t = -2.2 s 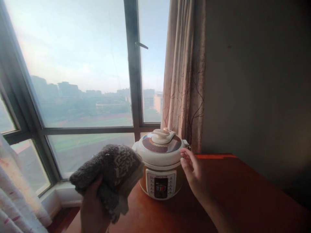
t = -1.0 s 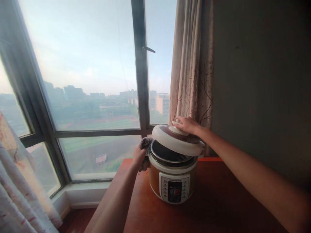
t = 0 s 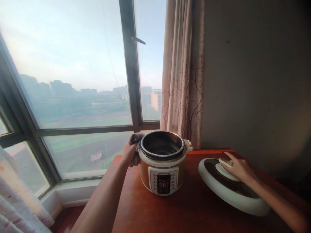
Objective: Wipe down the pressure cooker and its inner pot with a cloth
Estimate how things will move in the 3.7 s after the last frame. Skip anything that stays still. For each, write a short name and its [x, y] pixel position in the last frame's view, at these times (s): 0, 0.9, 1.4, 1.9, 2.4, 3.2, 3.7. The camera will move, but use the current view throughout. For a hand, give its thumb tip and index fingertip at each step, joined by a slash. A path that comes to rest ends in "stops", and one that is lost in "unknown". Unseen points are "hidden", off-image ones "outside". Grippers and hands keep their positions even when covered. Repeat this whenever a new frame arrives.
grey patterned cloth: [135, 147] [135, 147] [130, 149] [139, 140] [144, 133] [144, 128] [138, 124]
pressure cooker lid: [231, 184] [227, 193] stops
gold and white pressure cooker body: [163, 172] [163, 172] [163, 172] [162, 174] [162, 161] [163, 151] [163, 151]
black-lined inner pot: [162, 144] [162, 144] [162, 144] [161, 145] [162, 137] [162, 131] [163, 127]
left hand: [139, 141]/[139, 141] [138, 143]/[139, 141] [130, 138]/[132, 141] [145, 144]/[142, 142] [146, 137]/[144, 135] [147, 130]/[145, 128] [143, 117]/[140, 117]
right hand: [223, 162]/[225, 153] [216, 170]/[219, 167] [188, 143]/[189, 149] [181, 144]/[181, 144] [179, 137]/[179, 139] [178, 131]/[178, 133] [182, 118]/[181, 121]

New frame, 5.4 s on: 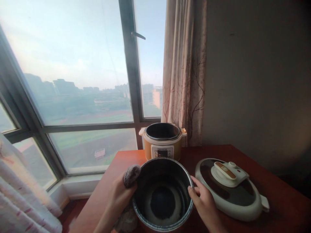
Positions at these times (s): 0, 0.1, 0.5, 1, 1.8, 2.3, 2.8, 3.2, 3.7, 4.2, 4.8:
grey patterned cloth: [130, 184] [129, 185] [118, 175] [157, 174] [168, 194] [164, 204] [160, 215] [160, 212] [170, 213] [172, 216] [167, 218]
black-lined inner pot: [163, 194] [162, 194] [162, 195] [159, 201] [159, 201] [159, 201] [159, 201] [160, 193] [162, 194] [162, 199] [170, 200]
left hand: [137, 182]/[138, 178] [137, 181]/[138, 178] [125, 161]/[123, 160] [162, 161]/[161, 154] [151, 199]/[160, 182] unknown
right hand: [189, 184]/[187, 177] [188, 184]/[187, 177] [190, 178]/[190, 171] [170, 164]/[169, 145] [181, 188]/[169, 183] unknown

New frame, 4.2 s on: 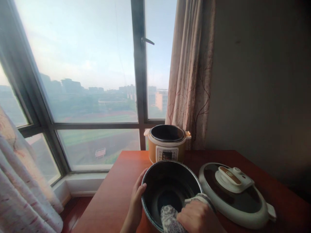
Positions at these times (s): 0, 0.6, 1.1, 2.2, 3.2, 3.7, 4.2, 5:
grey patterned cloth: [177, 216] [172, 218] [179, 220] [172, 216] [178, 212] [174, 218] [173, 217] [176, 209]
black-lined inner pot: [172, 195] [179, 197] [185, 201] [174, 196] [174, 193] [178, 194] [177, 196] [177, 190]
left hand: [146, 182]/[147, 171] [154, 200]/[151, 185] [154, 192]/[159, 172] unknown
right hand: [180, 217]/[184, 227] [171, 217]/[170, 219] [180, 225]/[184, 232] [172, 210]/[174, 223] [177, 216]/[180, 219] [174, 212]/[175, 226] [178, 213]/[174, 224] [176, 205]/[178, 216]

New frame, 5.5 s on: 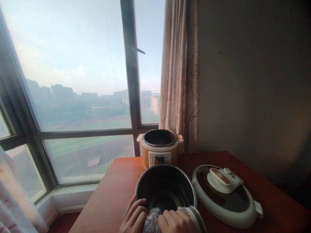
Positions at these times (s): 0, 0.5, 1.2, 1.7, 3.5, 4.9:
grey patterned cloth: hidden hidden [169, 216] [168, 220] [166, 218] [164, 221]

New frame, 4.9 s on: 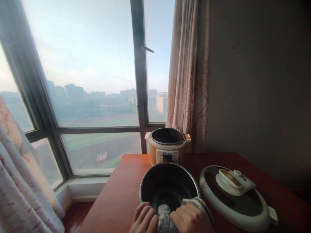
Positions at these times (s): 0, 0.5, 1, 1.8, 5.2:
left hand: [152, 219]/[157, 228] [137, 199]/[142, 202] [141, 192]/[147, 187] [152, 215]/[155, 225] [159, 223]/[163, 218]
right hand: [172, 213]/[176, 225] [174, 216]/[180, 226] [175, 208]/[177, 221] [172, 211]/[177, 223] [176, 208]/[177, 221]

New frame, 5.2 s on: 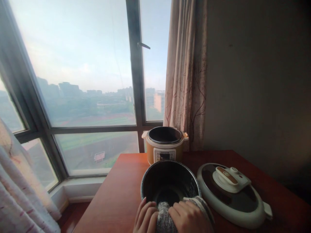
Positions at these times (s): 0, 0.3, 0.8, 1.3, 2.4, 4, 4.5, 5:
grey patterned cloth: [173, 215] [173, 215] [173, 212] [172, 212] [174, 213] [179, 210] [187, 208] [195, 206]
black-lined inner pot: [171, 193] [172, 194] [167, 194] [166, 193] [170, 194] [165, 194] [164, 191] [164, 191]
left hand: [156, 224]/[160, 218] [151, 217]/[158, 218] [137, 191]/[141, 192] [135, 194]/[143, 184] [142, 207]/[146, 212] [138, 204]/[143, 209] [161, 222]/[172, 210] outside/[186, 201]
right hand: [173, 208]/[174, 220] [172, 212]/[176, 223] [174, 210]/[176, 220] [175, 207]/[174, 219] [176, 210]/[179, 222] [182, 220]/[179, 214] unknown

